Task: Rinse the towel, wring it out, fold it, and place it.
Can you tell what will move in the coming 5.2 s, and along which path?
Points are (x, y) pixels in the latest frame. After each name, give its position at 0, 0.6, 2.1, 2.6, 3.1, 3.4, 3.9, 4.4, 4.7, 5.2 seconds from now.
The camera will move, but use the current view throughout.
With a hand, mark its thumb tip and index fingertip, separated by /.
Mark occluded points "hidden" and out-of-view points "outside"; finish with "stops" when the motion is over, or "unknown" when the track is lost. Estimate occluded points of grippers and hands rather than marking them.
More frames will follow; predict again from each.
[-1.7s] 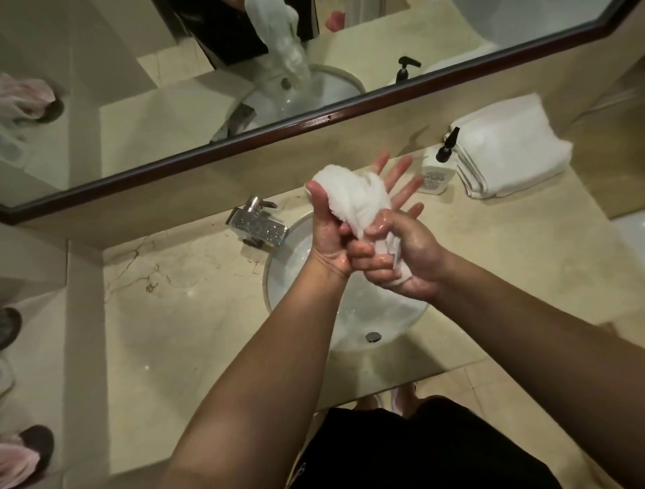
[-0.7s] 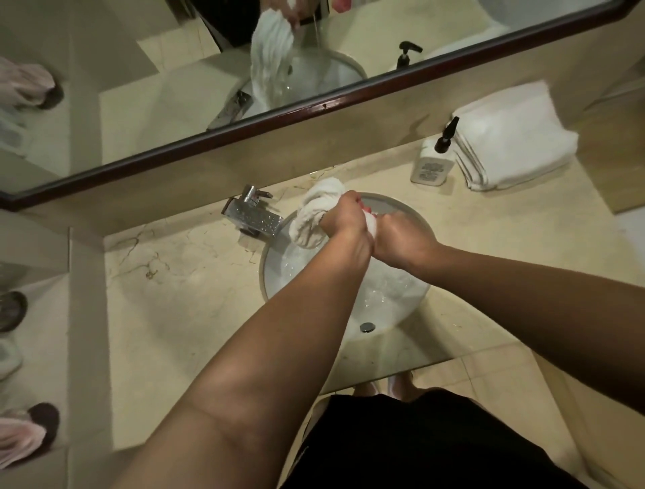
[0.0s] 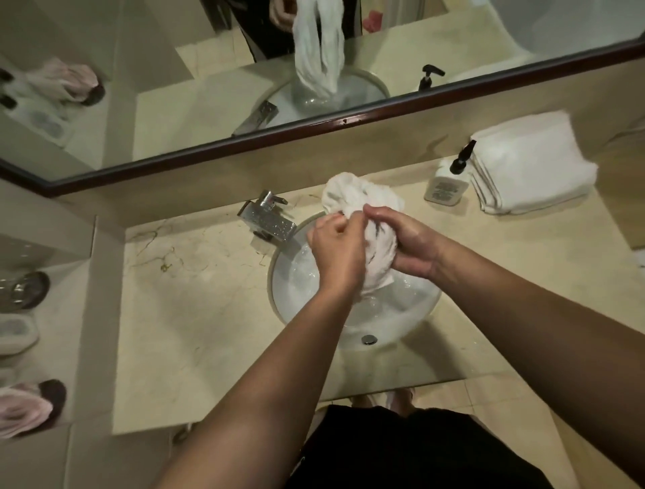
white hand towel with black logo: (368, 224) (355, 215) (414, 219) (517, 254) outside outside outside outside outside outside
left hand: (349, 214)/(361, 227) (365, 180)/(359, 193) (370, 188)/(384, 203) (502, 180)/(464, 198) outside outside outside outside outside outside
right hand: (360, 211)/(338, 227) (334, 234)/(344, 237) (443, 187)/(422, 190) (581, 243)/(525, 208) outside outside outside unknown

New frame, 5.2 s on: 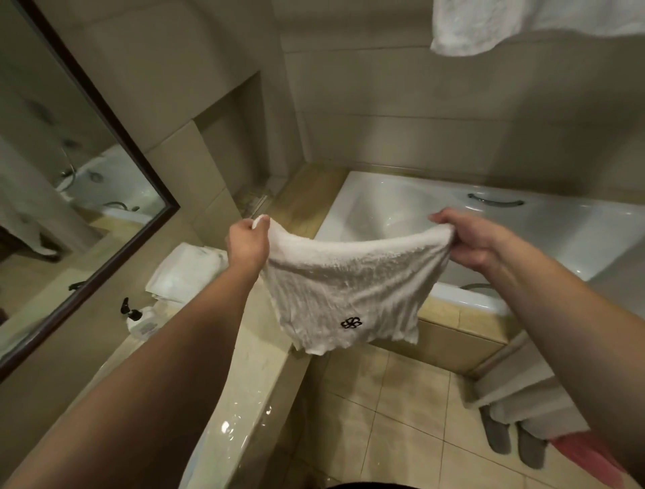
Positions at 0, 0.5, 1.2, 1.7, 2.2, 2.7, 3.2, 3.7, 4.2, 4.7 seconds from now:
white hand towel with black logo: (351, 285) (357, 279) (365, 259) (364, 268) (362, 266) (361, 265) (354, 247) (373, 281) (375, 265) (368, 244)
left hand: (264, 215)/(264, 230) (262, 198)/(265, 208) (241, 205)/(243, 217) (258, 217)/(252, 216) (248, 225)/(243, 225) (244, 212)/(238, 217) (232, 197)/(229, 204) (337, 189)/(341, 196) (409, 203)/(387, 195) (350, 181)/(338, 194)
right hand: (430, 219)/(438, 221) (439, 225)/(438, 231) (474, 192)/(486, 190) (479, 198)/(463, 197) (459, 219)/(451, 210) (449, 193)/(470, 212) (442, 180)/(464, 201) (366, 180)/(373, 190) (372, 173)/(368, 184) (381, 207)/(381, 180)

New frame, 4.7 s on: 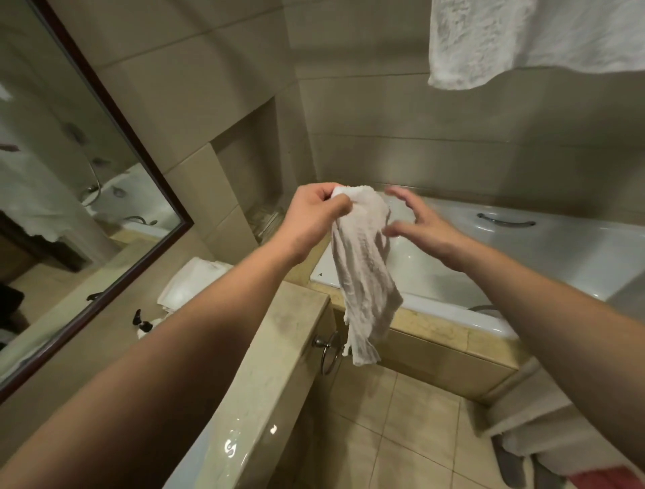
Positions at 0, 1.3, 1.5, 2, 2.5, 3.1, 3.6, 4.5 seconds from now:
white hand towel with black logo: (365, 267) (216, 254) (200, 239) (248, 340) (258, 340) (266, 339) (268, 338) (198, 280)
left hand: (348, 207)/(338, 218) (162, 228)/(162, 228) (154, 233)/(154, 231) (215, 367)/(218, 365) (217, 352)/(219, 350) (255, 344)/(236, 366) (257, 337)/(260, 353) (182, 292)/(176, 291)
right hand: (380, 231)/(380, 206) (239, 210)/(240, 203) (226, 213)/(229, 207) (279, 330)/(280, 328) (279, 315)/(280, 307) (273, 325)/(300, 327) (277, 323)/(284, 323) (208, 262)/(204, 260)

